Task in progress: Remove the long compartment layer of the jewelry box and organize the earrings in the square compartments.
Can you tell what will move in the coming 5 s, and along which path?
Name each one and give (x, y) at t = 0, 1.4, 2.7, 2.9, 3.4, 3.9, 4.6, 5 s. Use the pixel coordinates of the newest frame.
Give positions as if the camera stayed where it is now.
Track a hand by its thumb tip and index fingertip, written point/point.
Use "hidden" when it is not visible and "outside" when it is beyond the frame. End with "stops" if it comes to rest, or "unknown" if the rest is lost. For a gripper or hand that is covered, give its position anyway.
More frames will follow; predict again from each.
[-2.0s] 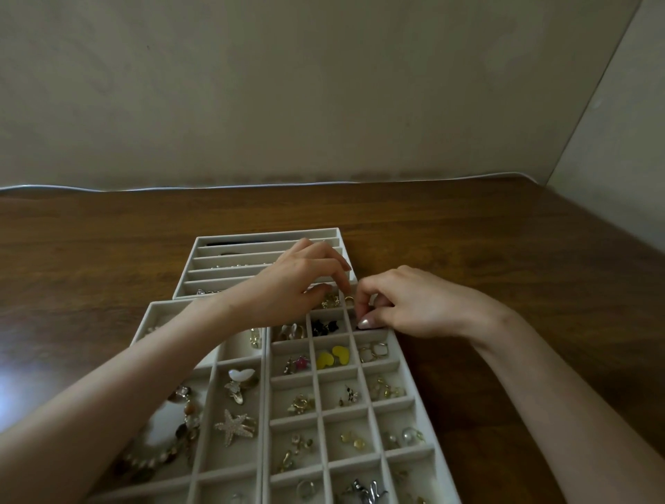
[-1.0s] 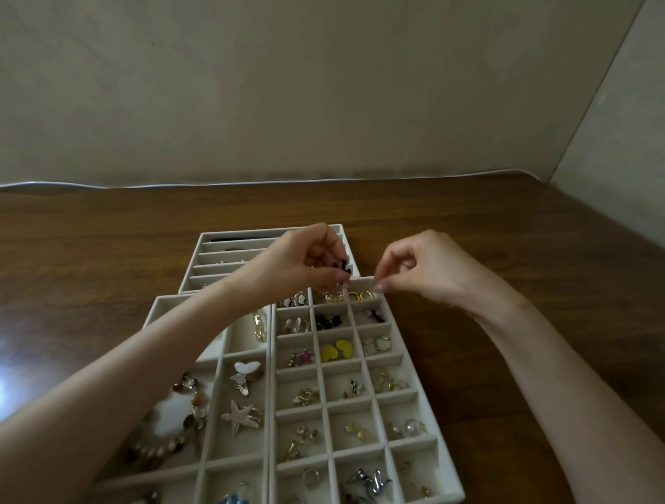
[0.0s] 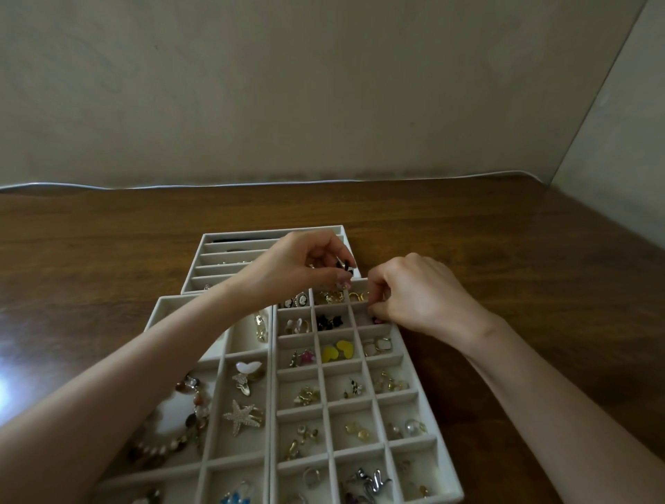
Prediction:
pink and black drop earring: (346, 267) (358, 278) hidden hidden (363, 322) stops
left hand: (350, 275)/(354, 264) (356, 295)/(352, 286) (326, 256)/(322, 265) (326, 257)/(323, 266) (328, 258)/(326, 266) (313, 298)/(310, 295) (324, 303)/(316, 301) (318, 312)/(322, 310)
right hand: (361, 302)/(362, 299) (360, 273)/(355, 262) (359, 313)/(330, 276) (356, 312)/(328, 276) (376, 293)/(360, 309) (329, 313)/(326, 308) (333, 302)/(335, 301) (326, 316)/(327, 304)

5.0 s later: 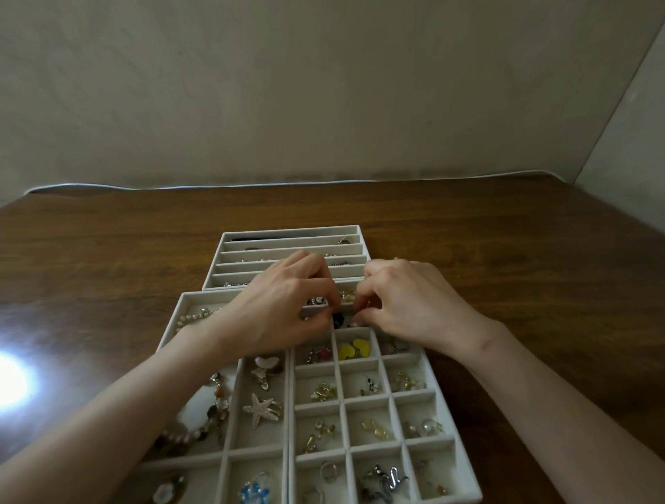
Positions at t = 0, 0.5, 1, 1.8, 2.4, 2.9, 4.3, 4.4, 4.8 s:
black bow earring: (338, 320) (339, 320) (340, 319) (344, 292) (342, 299) (344, 306) (343, 330) stops
left hand: (334, 310)/(338, 309) (312, 289)/(327, 290) (314, 285)/(326, 289) (329, 297)/(338, 276) (351, 313)/(350, 279) (344, 315)/(343, 302) (317, 282)/(329, 279) (316, 283)/(330, 279) (317, 295)/(334, 298)
right hand: (342, 314)/(344, 303) (336, 314)/(327, 308) (339, 309)/(334, 300) (345, 288)/(336, 284) (345, 299)/(335, 291) (346, 312)/(342, 302) (337, 316)/(327, 316) stops

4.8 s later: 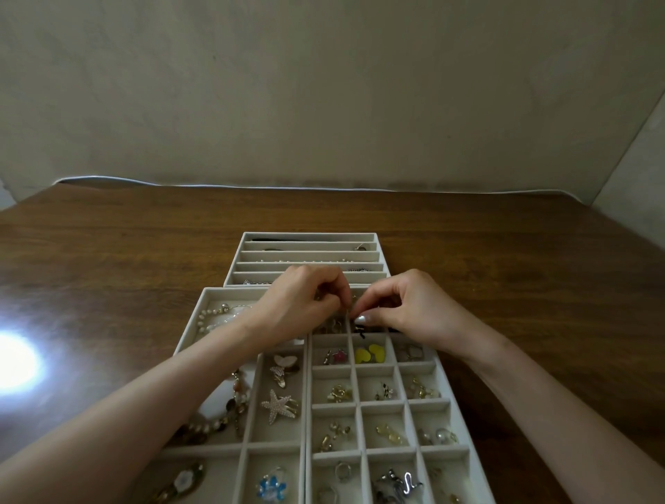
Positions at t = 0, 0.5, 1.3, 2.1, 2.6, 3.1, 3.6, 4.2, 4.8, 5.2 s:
black bow earring: (361, 329) (359, 329) (364, 328) (361, 326) (359, 324) (359, 324) (359, 324) (359, 324) (359, 321) (353, 312)
left hand: (335, 299)/(352, 303) (332, 298)/(351, 303) (332, 310)/(362, 326) (335, 308)/(355, 323) (336, 303)/(354, 310) (330, 291)/(352, 299) (334, 295)/(350, 303) (346, 293)/(363, 295) (361, 305)/(361, 286) (359, 295)/(353, 281)
right hand: (355, 318)/(344, 315) (355, 320)/(346, 318) (360, 316)/(369, 315) (355, 314)/(361, 312) (365, 308)/(365, 304) (361, 325)/(360, 321) (366, 326)/(362, 323) (367, 298)/(370, 303) (367, 288)/(359, 294) (357, 304)/(353, 290)

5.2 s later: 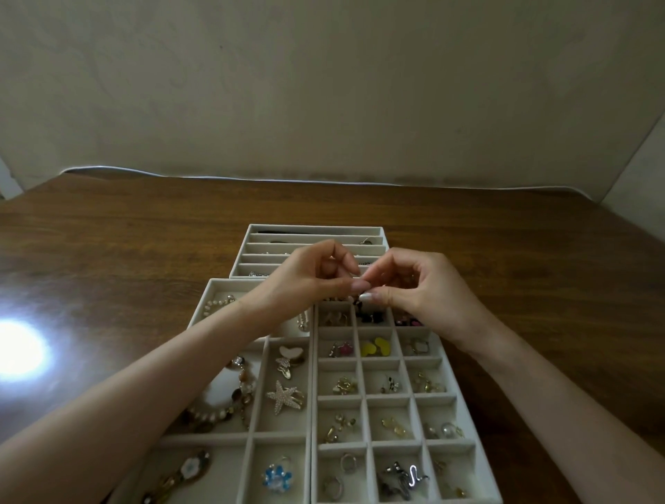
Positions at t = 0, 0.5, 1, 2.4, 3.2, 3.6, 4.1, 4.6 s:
black bow earring: (359, 306) (370, 303) (372, 306) (372, 318) (365, 317) stops
left hand: (366, 289)/(359, 274) (374, 317)/(371, 291) (375, 317)/(373, 297) (371, 313)/(368, 313) (322, 262)/(336, 267) (339, 302)/(337, 296) (341, 311)/(339, 304) (341, 310)/(338, 306)
right hand: (363, 297)/(360, 284) (372, 305)/(375, 295) (376, 302)/(375, 296) (376, 314)/(370, 320) (361, 313)/(359, 310) (360, 314)/(361, 311) (362, 309)/(360, 306) (362, 310)/(359, 302)

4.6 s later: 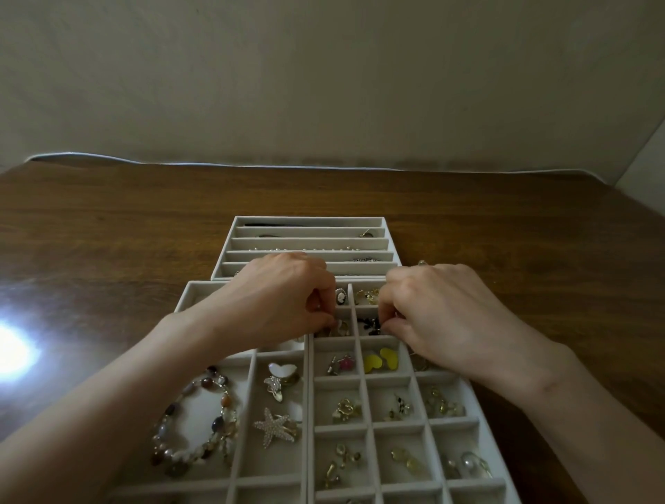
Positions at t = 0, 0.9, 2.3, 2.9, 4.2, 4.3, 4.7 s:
left hand: (340, 316)/(337, 310) (338, 311)/(329, 305) (332, 324)/(326, 321) (333, 342)/(322, 328) (344, 347)/(327, 333) (351, 316)/(330, 308) (351, 276)/(332, 284)
right hand: (365, 316)/(361, 306) (338, 308)/(329, 305) (339, 339)/(339, 337) (323, 345)/(321, 326) (367, 316)/(368, 308) (376, 335)/(366, 326) (375, 356)/(347, 344)

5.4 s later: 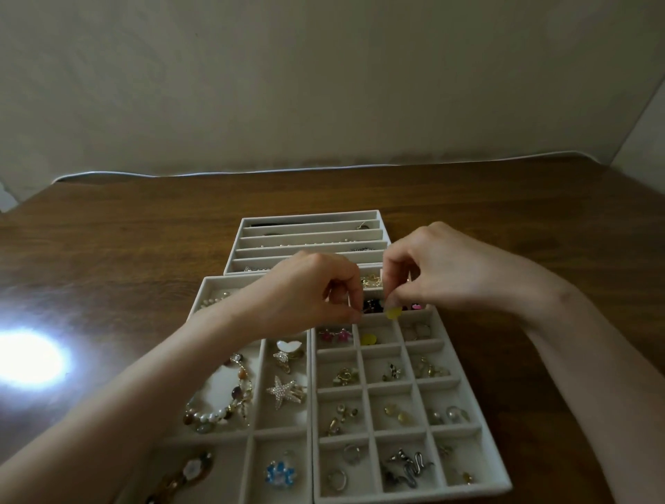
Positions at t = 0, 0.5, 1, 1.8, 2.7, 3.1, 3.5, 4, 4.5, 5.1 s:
yellow heart earring: (393, 311) (404, 301) (405, 301) (385, 334) (384, 335) (384, 335) (384, 335) (384, 335) hidden hidden
silver square hoop earring: (423, 330) (423, 330) (423, 330) (423, 330) (423, 330) (423, 330) (423, 330) (423, 330) (421, 333) (432, 294)
left hand: (365, 317)/(365, 309) (385, 329)/(385, 321) (381, 315)/(391, 314) (347, 278)/(339, 277) (334, 271)/(328, 275) (339, 277)/(331, 280) (345, 276)/(330, 277) (343, 279)/(332, 281) (382, 321)/(405, 320) (380, 321)/(415, 328)
right hand: (379, 304)/(379, 299) (396, 289)/(390, 287) (393, 291)/(391, 286) (371, 328)/(366, 321) (407, 310)/(400, 318) (394, 327)/(390, 325) (405, 320)/(388, 326) (419, 311)/(408, 316) (401, 318)/(393, 312) (431, 292)/(435, 286)

